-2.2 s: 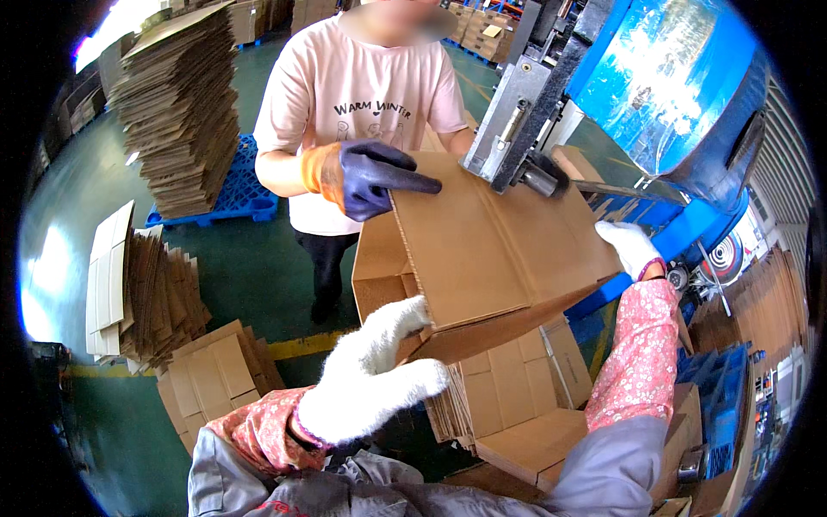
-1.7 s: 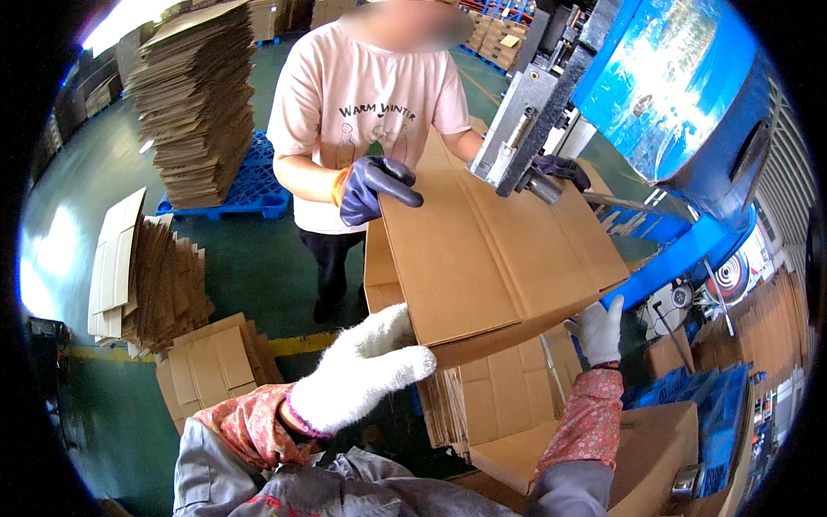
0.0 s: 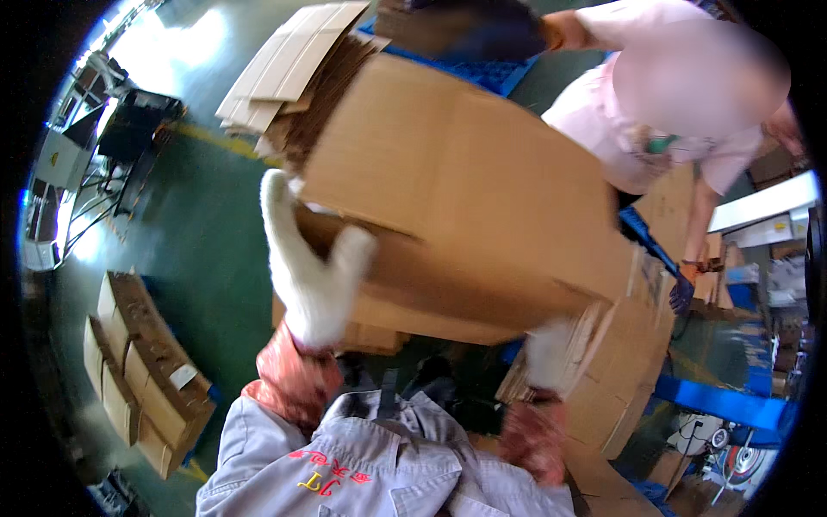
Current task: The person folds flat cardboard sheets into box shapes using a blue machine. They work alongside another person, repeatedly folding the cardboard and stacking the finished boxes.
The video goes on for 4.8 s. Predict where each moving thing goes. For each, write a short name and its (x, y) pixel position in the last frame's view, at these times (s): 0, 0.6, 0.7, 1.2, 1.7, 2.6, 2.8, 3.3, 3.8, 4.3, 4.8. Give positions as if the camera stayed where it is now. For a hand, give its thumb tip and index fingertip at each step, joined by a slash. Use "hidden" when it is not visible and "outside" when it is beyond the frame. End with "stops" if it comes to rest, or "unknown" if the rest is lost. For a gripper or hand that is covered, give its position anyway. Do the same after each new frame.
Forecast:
brown cardboard box blank: (452, 207) (354, 219) stops
brown cardboard box blank: (614, 381) (614, 381) (614, 381) (614, 391) (588, 287) (692, 349) (709, 333) (702, 321) stops
left hand: (378, 243)/(310, 180) (459, 334)/(462, 305) (516, 384)/(532, 351) (558, 500)/(590, 494) (510, 386)/(540, 380) (717, 306)/(706, 306) (717, 332)/(706, 305) (688, 358)/(689, 342) (688, 385)/(692, 360) (685, 388)/(687, 364) (679, 391)/(680, 359)
right hand: (526, 325)/(537, 310) (654, 446)/(656, 434) (683, 484)/(683, 479) (653, 493)/(644, 503) (615, 403)/(614, 413) (732, 424)/(734, 404) (755, 396)/(754, 379) (756, 382)/(745, 364) (742, 416)/(736, 382) (738, 424)/(733, 390) (736, 421)/(732, 388)

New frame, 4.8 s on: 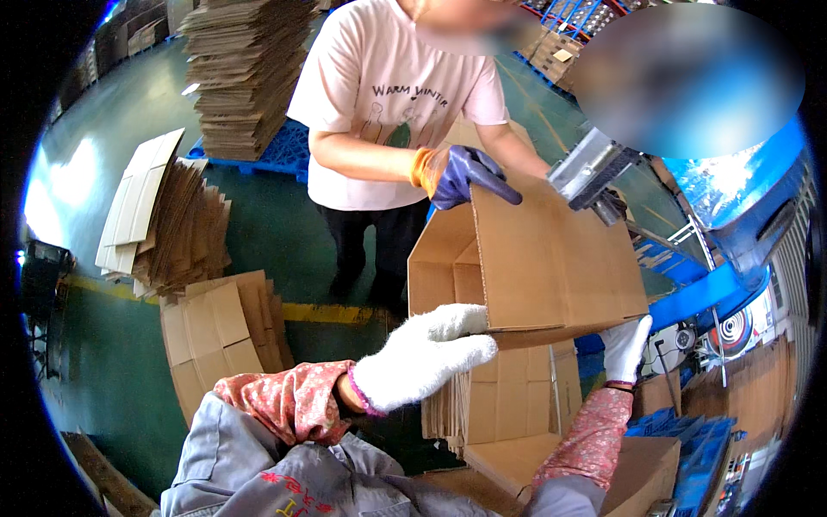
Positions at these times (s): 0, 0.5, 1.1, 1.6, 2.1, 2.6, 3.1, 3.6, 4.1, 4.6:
brown cardboard box blank: (536, 269) (371, 259) (210, 333) stops
brown cardboard box blank: (510, 420) (510, 420) (510, 420) (531, 435) (548, 425) (482, 362) (503, 316) (546, 291) (540, 271) (544, 277)
left hand: (488, 349)/(487, 320) (243, 335)/(195, 279) (358, 412)/(354, 386) (532, 515)/(568, 486) (485, 447)/(506, 431) (394, 358)/(400, 347) (466, 303)/(468, 307) (506, 359)/(506, 336) (492, 349)/(491, 320) (484, 342)/(480, 318)
right hand: (653, 321)/(629, 300) (499, 350)/(498, 336) (585, 422)/(601, 409) (639, 454)/(653, 459) (656, 384)/(652, 400) (634, 371)/(632, 364) (627, 320)/(617, 325) (657, 302)/(646, 301) (639, 261)/(643, 280) (659, 312)/(624, 299)

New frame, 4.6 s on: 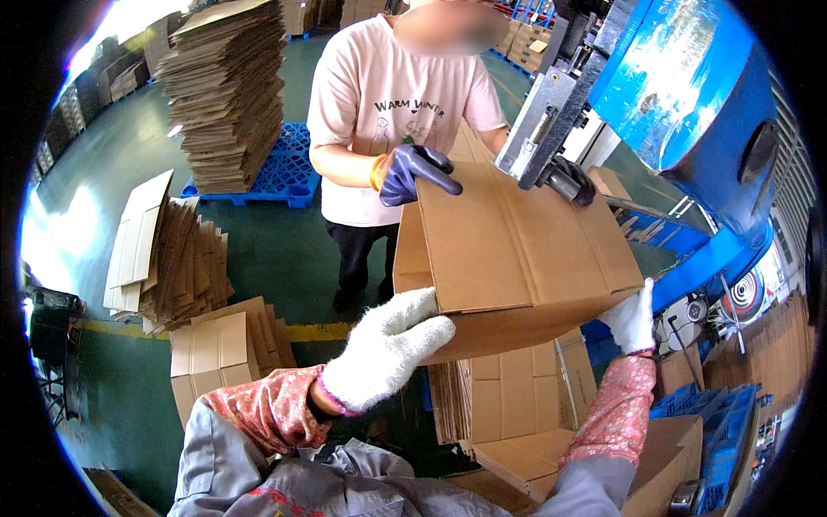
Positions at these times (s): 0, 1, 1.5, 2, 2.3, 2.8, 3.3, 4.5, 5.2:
brown cardboard box blank: (517, 258) (515, 254) (497, 248) (270, 318) (250, 379) (221, 364) stops
brown cardboard box blank: (514, 414) (514, 414) (514, 414) (514, 414) (514, 414) (546, 426) (574, 419) (408, 428) (473, 310)
left hand: (446, 327)/(445, 305) (462, 331)/(463, 300) (449, 335)/(452, 293) (173, 337)/(136, 320) (265, 440)/(258, 434) (523, 489)/(545, 451) (546, 495)/(577, 474) (366, 475)/(367, 452) (376, 308)/(382, 326)
right hand: (652, 279)/(614, 271) (645, 291)/(615, 278) (632, 285)/(607, 271) (353, 372)/(355, 369) (320, 411)/(328, 395) (671, 432)/(687, 428) (650, 442)/(661, 446) (597, 434)/(590, 459) (582, 295)/(577, 310)

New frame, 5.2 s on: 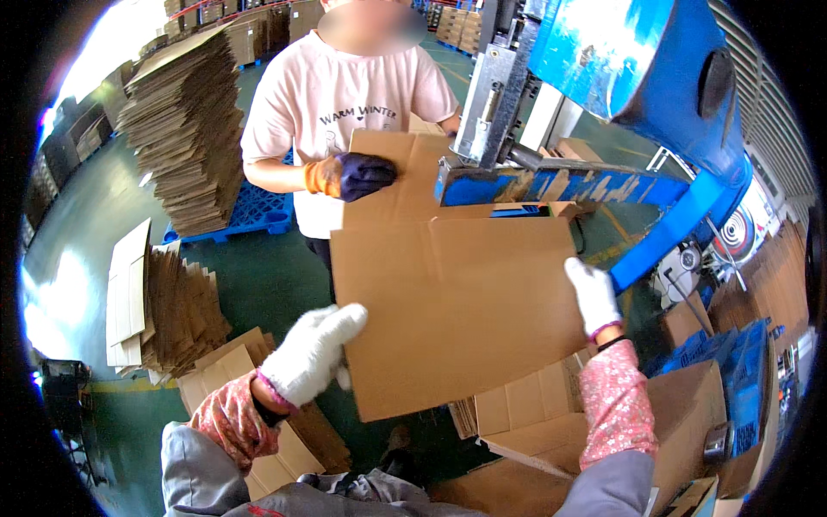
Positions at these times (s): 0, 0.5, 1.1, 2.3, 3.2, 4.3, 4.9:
brown cardboard box blank: (452, 297) (497, 231) (484, 238) (485, 235) (253, 397) (226, 389) (226, 389)
brown cardboard box blank: (527, 420) (527, 420) (527, 420) (527, 420) (527, 420) (562, 377) (510, 337)
left hand: (360, 314)/(372, 330) (405, 248)/(416, 257) (432, 312)/(434, 293) (454, 321)/(455, 289) (204, 430)/(178, 417) (532, 465)/(564, 437) (417, 383)/(431, 355)
right hand: (569, 264)/(567, 280) (586, 175)/(593, 189) (607, 199)/(595, 207) (626, 223)/(609, 223) (304, 402)/(316, 392) (656, 402)/(674, 406) (574, 359)/(582, 391)

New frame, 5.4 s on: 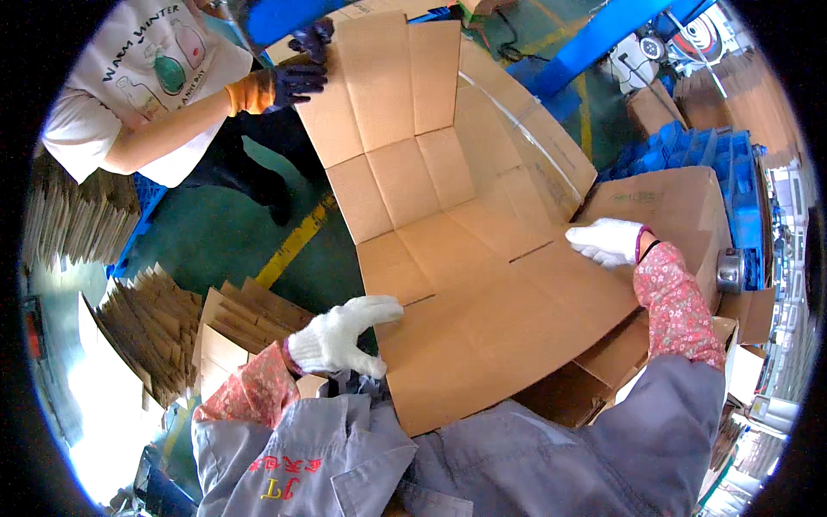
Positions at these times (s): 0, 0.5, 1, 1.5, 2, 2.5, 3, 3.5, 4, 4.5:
brown cardboard box blank: (446, 252) (460, 241) (441, 200) (442, 165) (401, 142) (372, 109) (376, 48) (374, 56) (366, 44) (374, 32)
brown cardboard box blank: hidden (493, 347) (458, 280) stops
left hand: (382, 372)/(394, 305) (404, 303)/(405, 254) (364, 275)/(358, 231) (349, 309)/(352, 243) (320, 343)/(315, 266) (180, 288)/(236, 236) (156, 186)/(218, 168) (233, 318)/(215, 224) (246, 324)/(230, 219) (262, 320)/(246, 210)
right hand: (568, 232)/(576, 247) (567, 189)/(598, 207) (663, 69)/(616, 86) (675, 107)/(633, 100) (579, 24)/(561, 43) outside/(542, 12) outside outside outside outside

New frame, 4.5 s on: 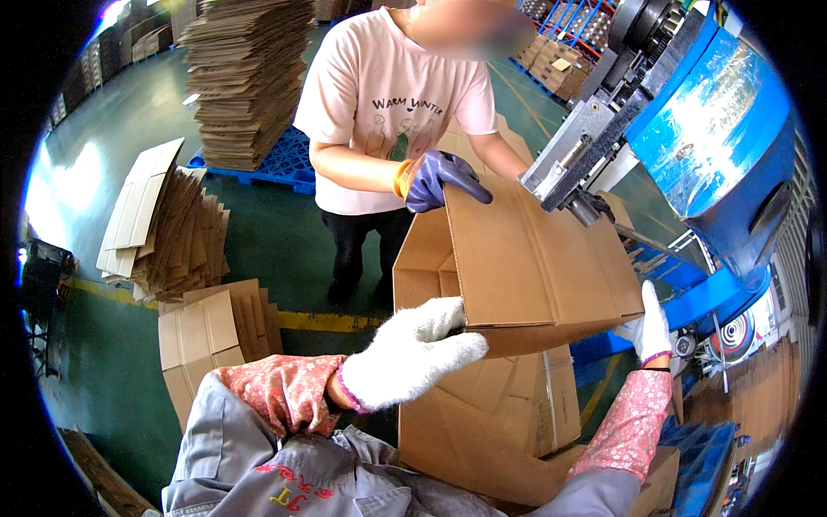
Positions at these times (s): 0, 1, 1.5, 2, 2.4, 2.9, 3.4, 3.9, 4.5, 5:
brown cardboard box blank: (530, 265) (456, 258) (252, 402) stops
brown cardboard box blank: (485, 414) (485, 414) (485, 414) (509, 358) (510, 326) (479, 336) (506, 331) (523, 277) (504, 279) (522, 285)
brown cardboard box blank: hidden hidden hidden (544, 459) (520, 462) (502, 480) (455, 465) (479, 434) (479, 434) (453, 447)
left hand: (478, 347)/(486, 310) (369, 338)/(354, 284) (275, 410)/(266, 363) (450, 385)/(461, 379) (432, 311)/(441, 294) (451, 272)/(453, 260) (442, 286)/(438, 272) (466, 295)/(460, 293) (376, 268)/(369, 247) (372, 404)/(373, 403)
right hand: (652, 283)/(628, 286) (614, 292)/(589, 288) (522, 485)/(522, 417) (613, 465)/(625, 472) (560, 488)/(578, 484) outside outside (632, 327)/(631, 324) (642, 259)/(633, 260) (624, 362)/(629, 345)

